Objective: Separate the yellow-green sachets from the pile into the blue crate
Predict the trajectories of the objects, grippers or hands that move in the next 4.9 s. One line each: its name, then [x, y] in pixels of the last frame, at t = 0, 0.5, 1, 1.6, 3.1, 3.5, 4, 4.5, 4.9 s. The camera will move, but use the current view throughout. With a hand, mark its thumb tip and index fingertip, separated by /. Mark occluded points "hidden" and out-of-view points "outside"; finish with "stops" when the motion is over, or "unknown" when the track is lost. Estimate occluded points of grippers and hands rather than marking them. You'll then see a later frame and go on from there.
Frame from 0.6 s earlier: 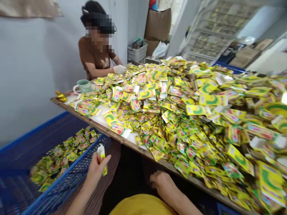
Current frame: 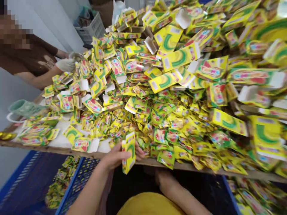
small yellow-green carton: [129, 152] [123, 150] [116, 148] [95, 173] [121, 150] [126, 147] [121, 148] [120, 149] [119, 152]
yellow-green sachet: hidden hidden hidden [159, 176] [124, 138] [127, 140] [120, 137] hidden hidden

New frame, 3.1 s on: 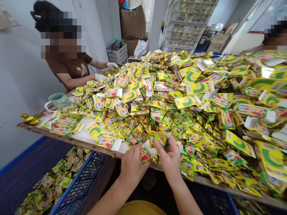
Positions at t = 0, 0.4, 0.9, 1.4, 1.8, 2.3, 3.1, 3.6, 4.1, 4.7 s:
small yellow-green carton: [145, 153] [151, 151] [150, 149] [150, 150] [149, 153] [150, 153] [148, 154] hidden hidden hidden
yellow-green sachet: [158, 139] [156, 143] [151, 139] hidden hidden hidden hidden hidden hidden hidden
left hand: [148, 157]/[143, 144] [153, 151]/[149, 141] [152, 151]/[149, 145] [152, 150]/[151, 144] [145, 145]/[147, 144] [146, 145]/[145, 140] [146, 148]/[147, 146] unknown
right hand: [158, 142]/[161, 136] [157, 147]/[152, 144] [151, 138]/[152, 138] [150, 142]/[150, 144] [156, 145]/[154, 146] [153, 143]/[150, 142] [154, 148]/[149, 144] [203, 152]/[198, 149] [191, 147]/[197, 148] [186, 152]/[186, 149]

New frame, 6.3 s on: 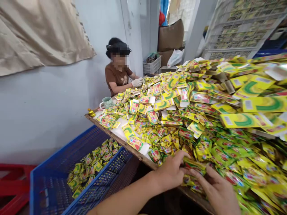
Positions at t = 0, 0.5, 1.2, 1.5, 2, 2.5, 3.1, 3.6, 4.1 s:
small yellow-green carton: [136, 143] [139, 144] [179, 162] [180, 164] [178, 170] [173, 163] [174, 163] [173, 166] [170, 163]
yellow-green sachet: [194, 167] [190, 163] [186, 157] hidden hidden hidden hidden hidden hidden
left hand: [193, 172]/[195, 159] [135, 146]/[143, 139] [186, 169]/[186, 162] [182, 171]/[182, 161] [173, 160]/[176, 160] [170, 153]/[170, 149] [174, 154]/[175, 153] [171, 161]/[176, 160] [169, 168]/[177, 165]
right hand: [191, 172]/[190, 167] [187, 161]/[186, 157] [194, 167]/[186, 160] [178, 166]/[182, 169] [187, 166]/[184, 164] [179, 155]/[175, 152] [177, 155]/[175, 153] [180, 163]/[176, 160] [180, 175]/[175, 167]

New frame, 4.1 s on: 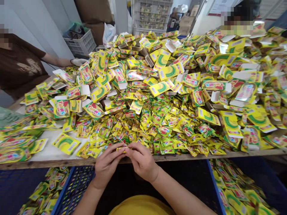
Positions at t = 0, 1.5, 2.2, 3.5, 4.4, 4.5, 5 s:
small yellow-green carton: [122, 151] [130, 148] [131, 147] [126, 149] [130, 142] [130, 142] [130, 148]
left hand: [124, 154]/[127, 149] [129, 148]/[131, 140] [134, 149]/[123, 131] [125, 151]/[129, 146] [135, 145]/[125, 129] [135, 146]/[126, 129] [129, 147]/[131, 142]
right hand: [132, 156]/[125, 152] [135, 146]/[133, 145] [135, 140]/[135, 140] [131, 148]/[131, 150] [134, 144]/[132, 143] [136, 143]/[134, 145] [135, 148]/[135, 147]

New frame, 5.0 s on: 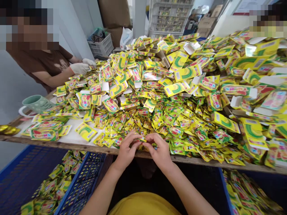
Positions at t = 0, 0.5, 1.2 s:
left hand: [140, 141]/[142, 137] [140, 143]/[137, 131] [148, 145]/[141, 128]

